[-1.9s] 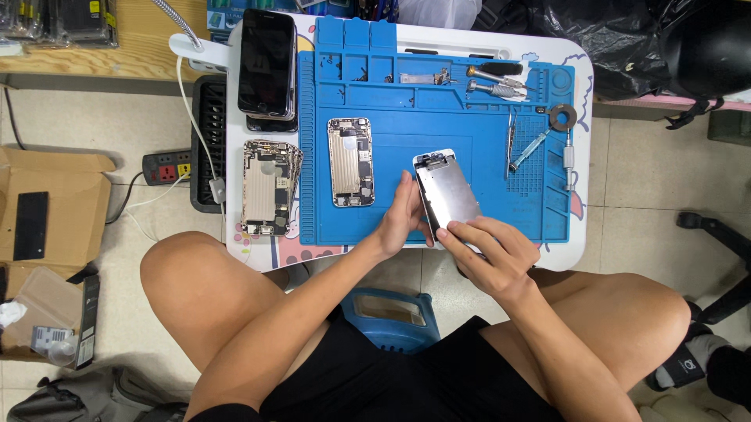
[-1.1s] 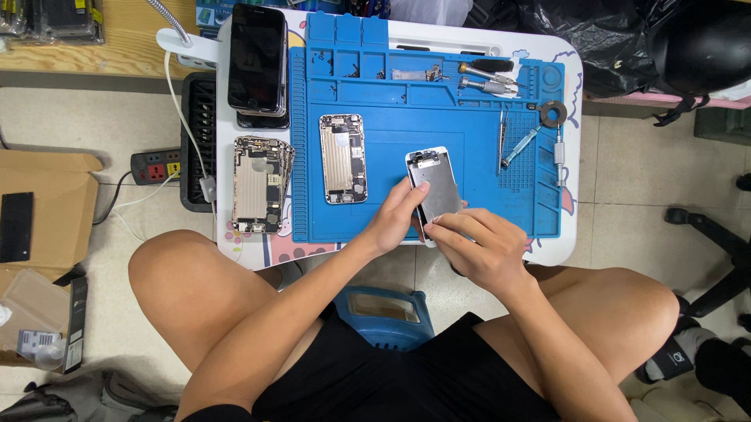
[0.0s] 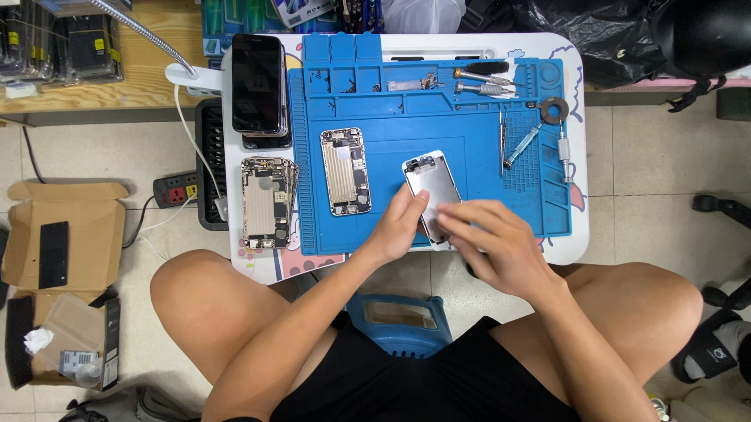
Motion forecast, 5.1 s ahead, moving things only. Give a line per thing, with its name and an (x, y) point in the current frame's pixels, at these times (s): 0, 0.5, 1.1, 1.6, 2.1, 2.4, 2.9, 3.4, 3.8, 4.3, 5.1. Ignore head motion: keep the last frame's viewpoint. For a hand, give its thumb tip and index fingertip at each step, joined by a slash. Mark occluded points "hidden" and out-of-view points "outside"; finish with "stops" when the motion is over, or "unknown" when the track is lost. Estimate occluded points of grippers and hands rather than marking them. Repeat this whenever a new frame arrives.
left hand: (420, 189)/(434, 191) (426, 191)/(432, 188) (424, 211)/(434, 201) (426, 204)/(435, 204) (418, 194)/(429, 191) (420, 193)/(428, 191) (421, 194)/(428, 193) (422, 192)/(427, 192) (422, 195)/(427, 193) (422, 198)/(427, 193) (418, 202)/(425, 197)
right hand: (448, 236)/(433, 223) (457, 208)/(458, 183) (449, 208)/(442, 207) (453, 202)/(448, 202) (447, 191)/(441, 190) (450, 196)/(440, 191) (462, 198)/(447, 191) stops

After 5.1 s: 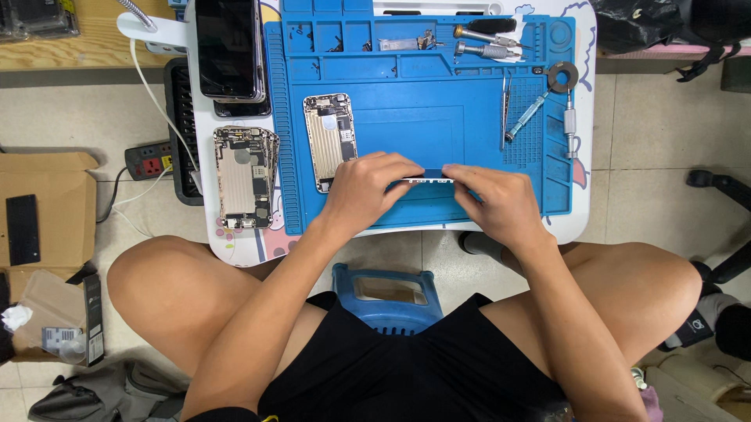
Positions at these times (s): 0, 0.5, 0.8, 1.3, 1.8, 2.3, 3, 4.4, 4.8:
white phone screen assembly with metal backplate: (425, 178) (425, 178) (424, 178) (419, 175) (417, 172) (418, 172) (418, 174) (419, 167) (413, 165)
light blue precision screwdriver: (526, 116) (526, 116) (526, 116) (526, 116) (525, 117) (523, 116) (550, 93) (511, 89) (460, 113)
left hand: (413, 179)/(421, 175) (413, 179)/(421, 176) (414, 178)/(422, 175) (414, 175)/(423, 172) (413, 174)/(423, 170) (414, 175)/(424, 169) (418, 176)/(425, 170) (413, 170)/(414, 162) (406, 182)/(403, 152)
right hand: (462, 179)/(444, 172) (461, 181)/(443, 172) (461, 181)/(443, 171) (549, 118)/(547, 110) (543, 119)/(529, 107) (544, 124)/(525, 106) (536, 91)/(541, 83) (511, 88)/(503, 82) (459, 112)/(455, 106)

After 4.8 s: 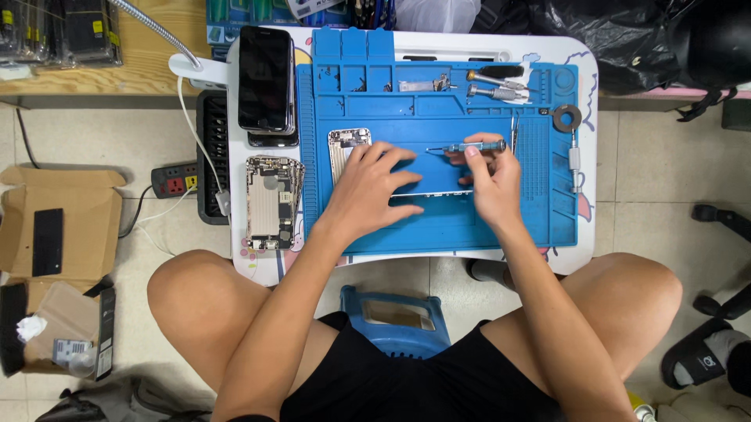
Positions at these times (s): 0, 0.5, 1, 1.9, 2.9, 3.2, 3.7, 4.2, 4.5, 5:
left hand: (418, 210)/(416, 183) (399, 152)/(406, 141) (415, 163)/(423, 153) (410, 171)/(418, 152) (415, 168)/(425, 153) (418, 166)/(427, 155) (415, 168)/(423, 152) (407, 173)/(415, 152) (407, 172)/(412, 156) (424, 213)/(422, 185)
right hand: (469, 147)/(465, 142) (460, 151)/(454, 144) (458, 153)/(451, 145) (461, 152)/(456, 144) (465, 152)/(463, 156) (466, 152)/(463, 159) (468, 150)/(466, 153) (473, 148)/(470, 148) (477, 149)/(472, 143) (472, 147)/(467, 141)

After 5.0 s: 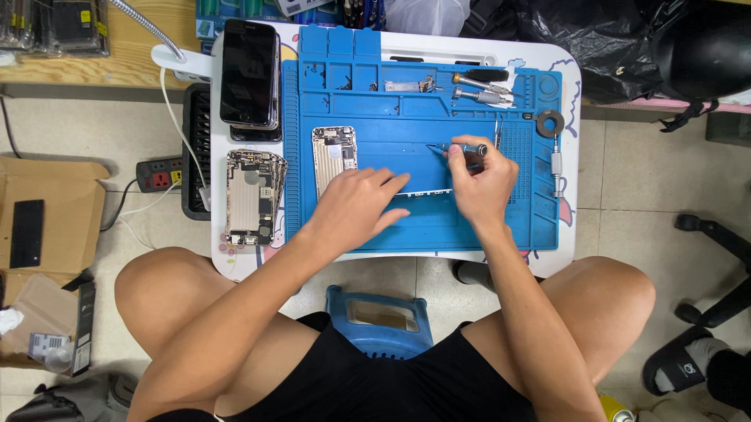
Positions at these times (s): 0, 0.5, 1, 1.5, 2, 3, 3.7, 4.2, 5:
light blue precision screwdriver: (460, 148) (484, 155) (478, 172) stops
left hand: (406, 211)/(405, 182) (405, 195)/(413, 192) (428, 202)/(432, 182) (422, 189)/(428, 185) stops
right hand: (456, 146)/(451, 140) (491, 145)/(479, 153) (488, 152)/(472, 164) (482, 152)/(467, 162) stops

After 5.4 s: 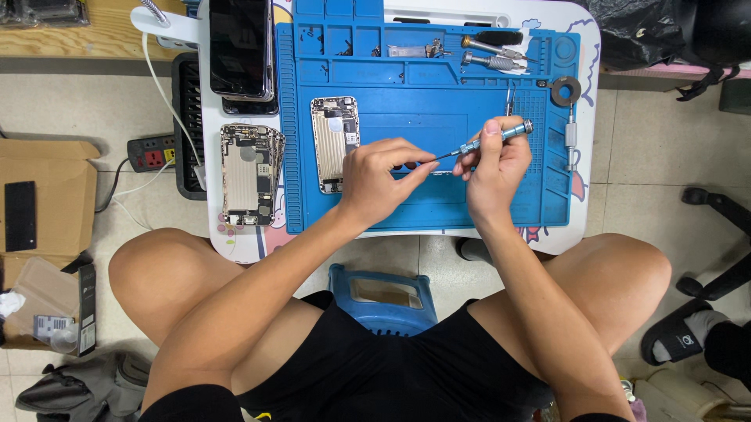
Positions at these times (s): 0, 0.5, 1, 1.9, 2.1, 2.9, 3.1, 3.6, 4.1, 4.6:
light blue precision screwdriver: (487, 141) (486, 143) (486, 141) (487, 135) (487, 143) (466, 158) (463, 158) (461, 161) (464, 154) (452, 156)
left hand: (429, 161)/(435, 158) (428, 161)/(434, 158) (430, 159)/(434, 157) (423, 179)/(428, 163) (422, 171)/(429, 165) (422, 171)/(429, 168) (422, 171)/(429, 168) (424, 175)/(428, 169) stops
right hand: (495, 122)/(480, 135) (492, 123)/(477, 136) (491, 123)/(476, 138) (499, 117)/(481, 132) (498, 124)/(478, 139) (445, 149)/(454, 156) (441, 149)/(452, 155) (437, 155)/(450, 157) (434, 151)/(441, 147) (448, 146)/(449, 143)

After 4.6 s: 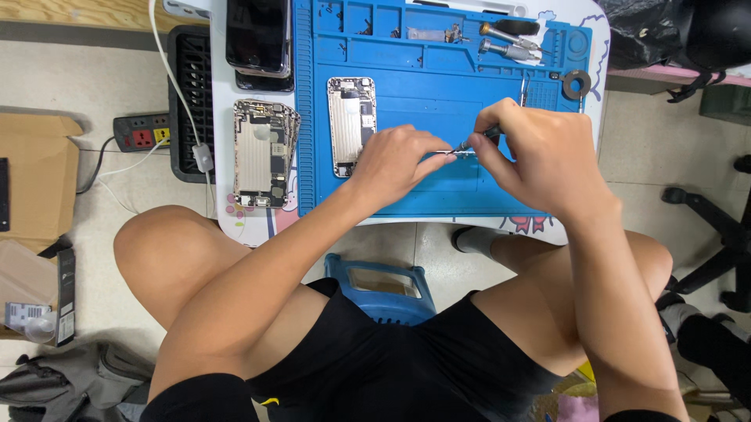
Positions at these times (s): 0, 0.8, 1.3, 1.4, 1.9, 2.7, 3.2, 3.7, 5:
right hand: (477, 128)/(479, 126) (474, 125)/(472, 122) (464, 122)/(462, 121) (456, 124)/(461, 116) (464, 122)/(466, 128) (456, 128)/(469, 129) (461, 128)/(464, 123) (469, 129)/(464, 116) (462, 132)/(465, 126)

